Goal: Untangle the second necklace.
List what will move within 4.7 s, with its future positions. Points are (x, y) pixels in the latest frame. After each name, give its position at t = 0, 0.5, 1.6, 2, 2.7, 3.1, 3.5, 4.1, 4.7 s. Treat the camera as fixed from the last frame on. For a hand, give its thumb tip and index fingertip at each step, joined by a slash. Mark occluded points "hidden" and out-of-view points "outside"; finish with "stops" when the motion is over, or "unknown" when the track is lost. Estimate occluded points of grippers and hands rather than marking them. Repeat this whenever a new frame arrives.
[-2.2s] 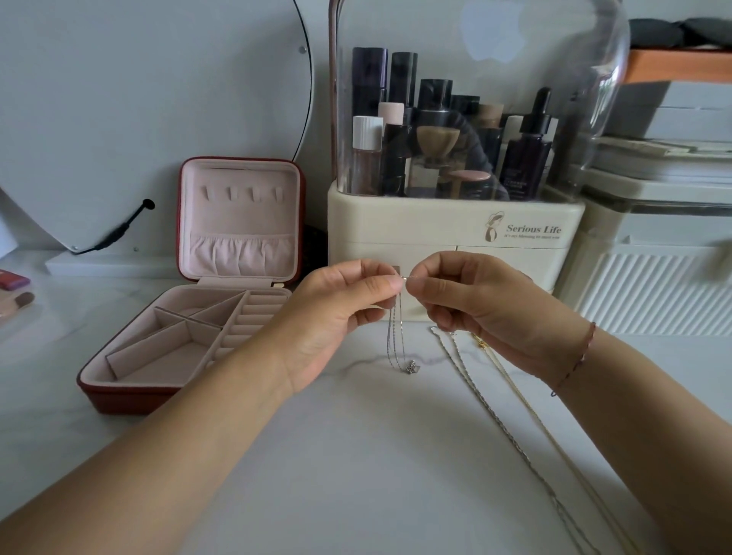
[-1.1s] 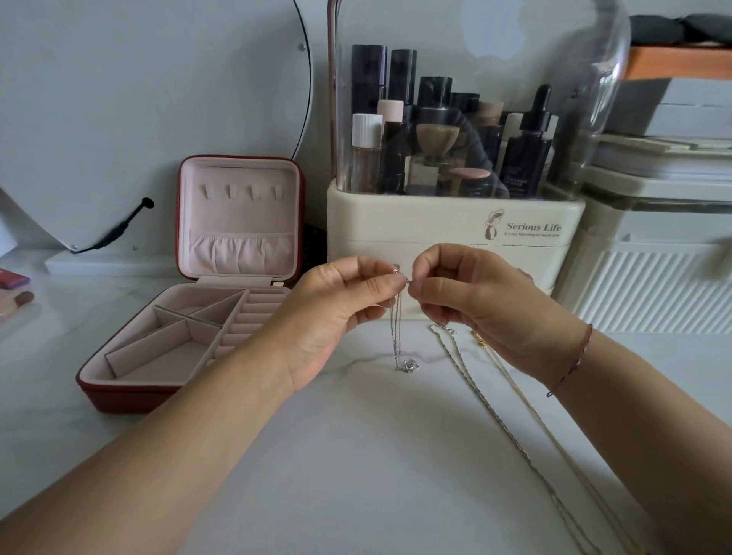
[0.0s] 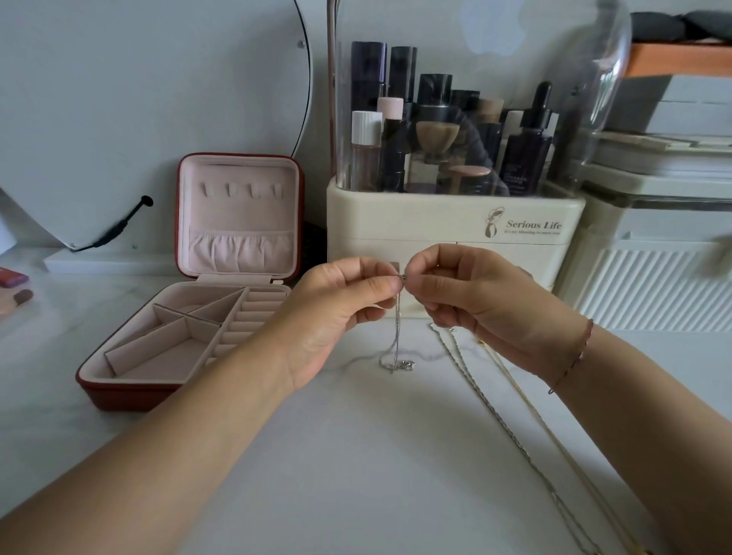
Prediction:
tangled silver necklaces: (399, 298) (403, 296) (404, 298) (414, 301) (402, 306) (402, 295) (420, 280) (434, 289) (423, 267)
left hand: (411, 291)/(402, 281) (402, 285)/(410, 289) (396, 280)/(412, 286) (409, 291)/(407, 280) (398, 300)/(409, 305) (395, 290)/(393, 289) (377, 283)/(379, 287) (357, 251)/(355, 260) (381, 281)/(400, 298)
right hand: (407, 287)/(408, 284) (407, 285)/(412, 288) (407, 295)/(417, 294) (411, 291)/(417, 297) (404, 295)/(409, 305) (412, 297)/(412, 300) (450, 260)/(457, 266) (433, 285)/(437, 292) (438, 245)/(432, 264)

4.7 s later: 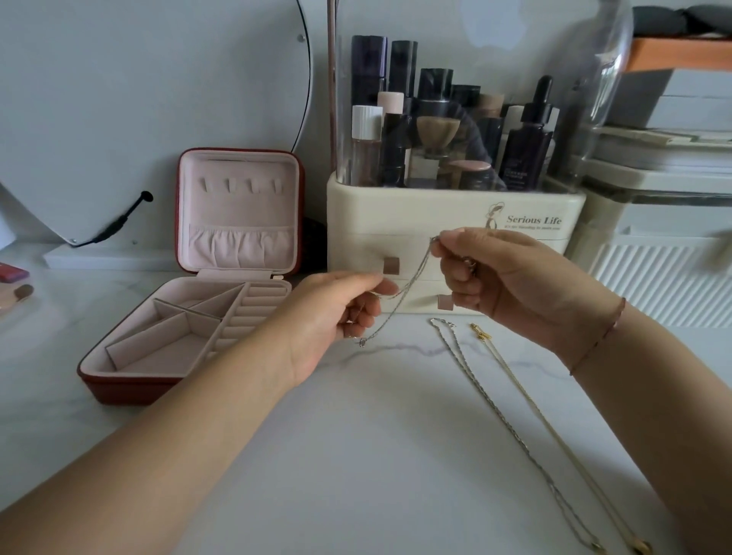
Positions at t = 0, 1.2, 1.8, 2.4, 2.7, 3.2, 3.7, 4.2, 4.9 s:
tangled silver necklaces: (423, 262) (410, 291) (401, 296) (408, 300) (406, 300) (404, 302) (399, 309) (406, 299) (402, 288)
left hand: (381, 276)/(400, 293) (415, 285)/(423, 281) (402, 291)/(406, 291) (412, 288)/(411, 285) (407, 291)/(414, 291) (400, 296)/(406, 295) (404, 308)/(414, 309) (399, 295)/(406, 299) (392, 292)/(407, 292)
right hand: (439, 239)/(432, 258) (411, 264)/(400, 266) (406, 284)/(407, 283) (412, 285)/(406, 274) (411, 286)/(405, 275) (415, 293)/(401, 292) (403, 294)/(393, 291) (409, 281)/(404, 279) (407, 279)/(402, 284)

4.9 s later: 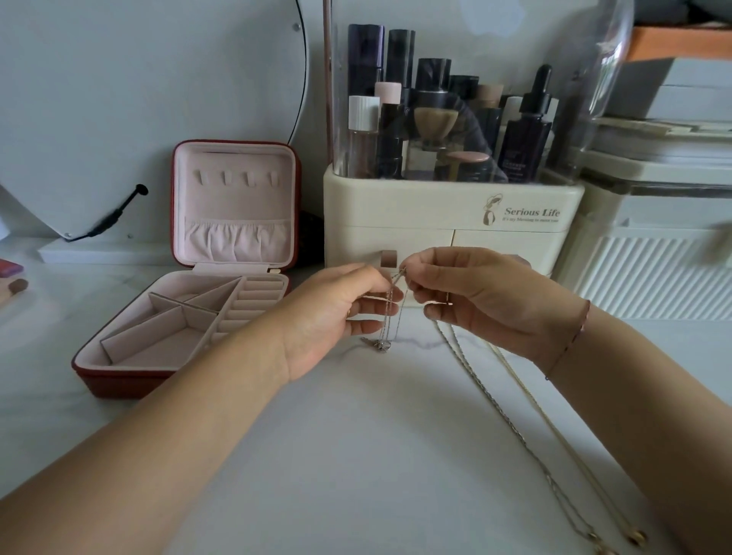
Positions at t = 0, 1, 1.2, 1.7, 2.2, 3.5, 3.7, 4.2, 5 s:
tangled silver necklaces: (399, 280) (397, 278) (399, 283) (404, 282) (392, 295) (394, 292) (397, 291) (402, 286) (431, 269)
left hand: (389, 285)/(405, 285) (384, 261)/(398, 274) (388, 261)/(398, 275) (401, 284)/(404, 266) (390, 284)/(403, 261) (395, 275)/(394, 253) (398, 276)/(394, 254) (390, 292)/(400, 292) (333, 232)/(358, 225)
right hand: (404, 272)/(399, 277) (405, 280)/(398, 276) (402, 282)/(400, 281) (403, 275)/(407, 277) (389, 287)/(392, 289) (396, 284)/(399, 284) (397, 280)/(401, 285) (403, 271)/(411, 283) (438, 268)/(465, 271)

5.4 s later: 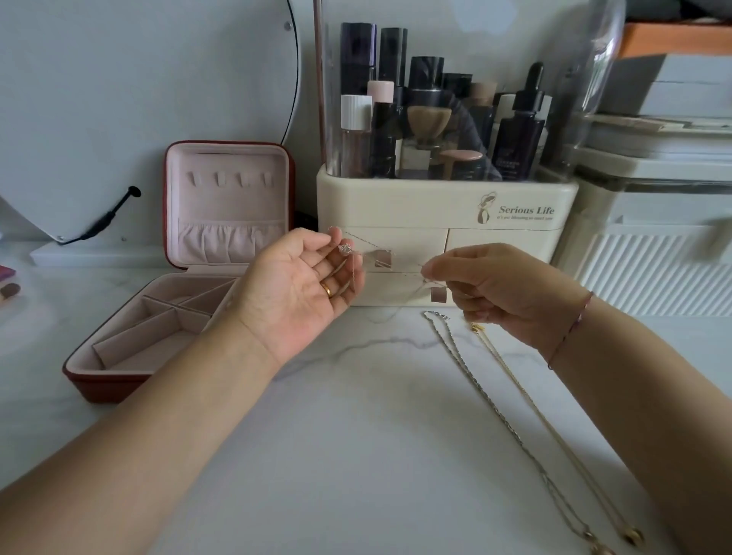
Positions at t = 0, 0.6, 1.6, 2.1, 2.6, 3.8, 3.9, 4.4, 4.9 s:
tangled silver necklaces: (416, 274) (407, 300) (430, 256) (438, 252) (438, 243) (433, 220) (446, 235) (442, 247) (423, 277)
left hand: (337, 241)/(346, 234) (375, 251)/(393, 247) (387, 269)/(378, 267) (383, 299)/(383, 291) (392, 301)/(395, 291) (317, 247)/(329, 237) (331, 247)/(350, 243) (378, 280)/(390, 301) (417, 294)/(428, 288)
right hand: (420, 275)/(456, 289) (392, 281)/(388, 276) (451, 210)/(443, 229) (462, 204)/(450, 210) (462, 207)/(414, 196) (472, 204)/(419, 180) (477, 201)/(422, 173) (464, 208)/(408, 179) (423, 246)/(368, 244)

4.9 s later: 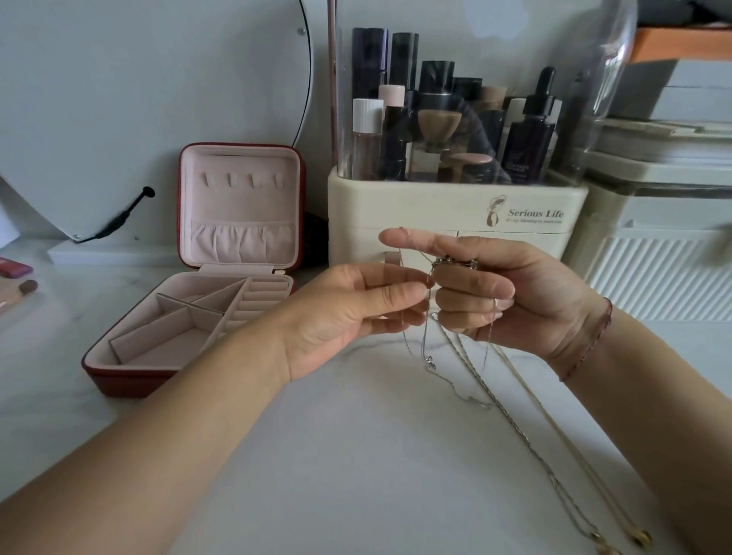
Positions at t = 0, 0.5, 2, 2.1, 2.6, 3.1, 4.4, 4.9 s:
tangled silver necklaces: (432, 278) (411, 275) (475, 190) (475, 190) (466, 209) (402, 292) (419, 281) (400, 278)
left hand: (427, 295)/(438, 289) (396, 266)/(406, 273) (340, 213)/(332, 244) (329, 207)/(322, 241) (323, 202)/(328, 224) (375, 245)/(383, 283) (417, 284)/(422, 275) (395, 284)/(396, 279)
right hand: (434, 248)/(379, 245) (431, 272)/(407, 269) (503, 177)/(503, 194) (508, 177)/(508, 194) (486, 187)/(490, 206) (407, 281)/(398, 287) (411, 250)/(392, 255) (403, 277)/(399, 272)

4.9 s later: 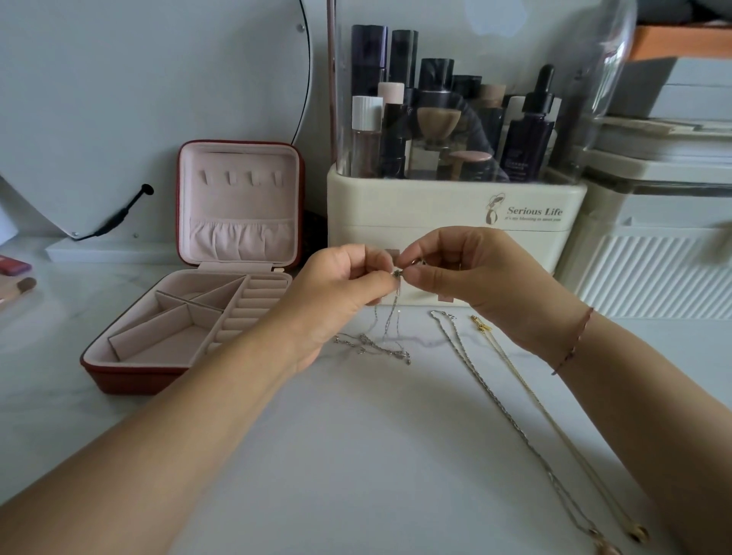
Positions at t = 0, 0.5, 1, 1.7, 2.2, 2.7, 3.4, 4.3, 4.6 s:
tangled silver necklaces: (399, 276) (416, 264) (411, 269) (438, 235) (464, 241) (424, 253) (413, 273) (408, 270) (408, 269)
left hand: (394, 281)/(395, 276) (386, 269)/(386, 265) (406, 269)/(406, 264) (368, 270)/(375, 270) (345, 226)/(345, 257) (360, 274)/(373, 282) (413, 272)/(418, 268) (395, 276)/(403, 282) (394, 290)/(402, 283)
right hand: (402, 274)/(398, 269) (416, 234)/(421, 255) (419, 245)/(413, 262) (453, 213)/(458, 235) (472, 227)/(479, 247) (447, 217)/(440, 242) (419, 245)/(413, 267) (420, 263)/(409, 250) (415, 256)/(409, 248)

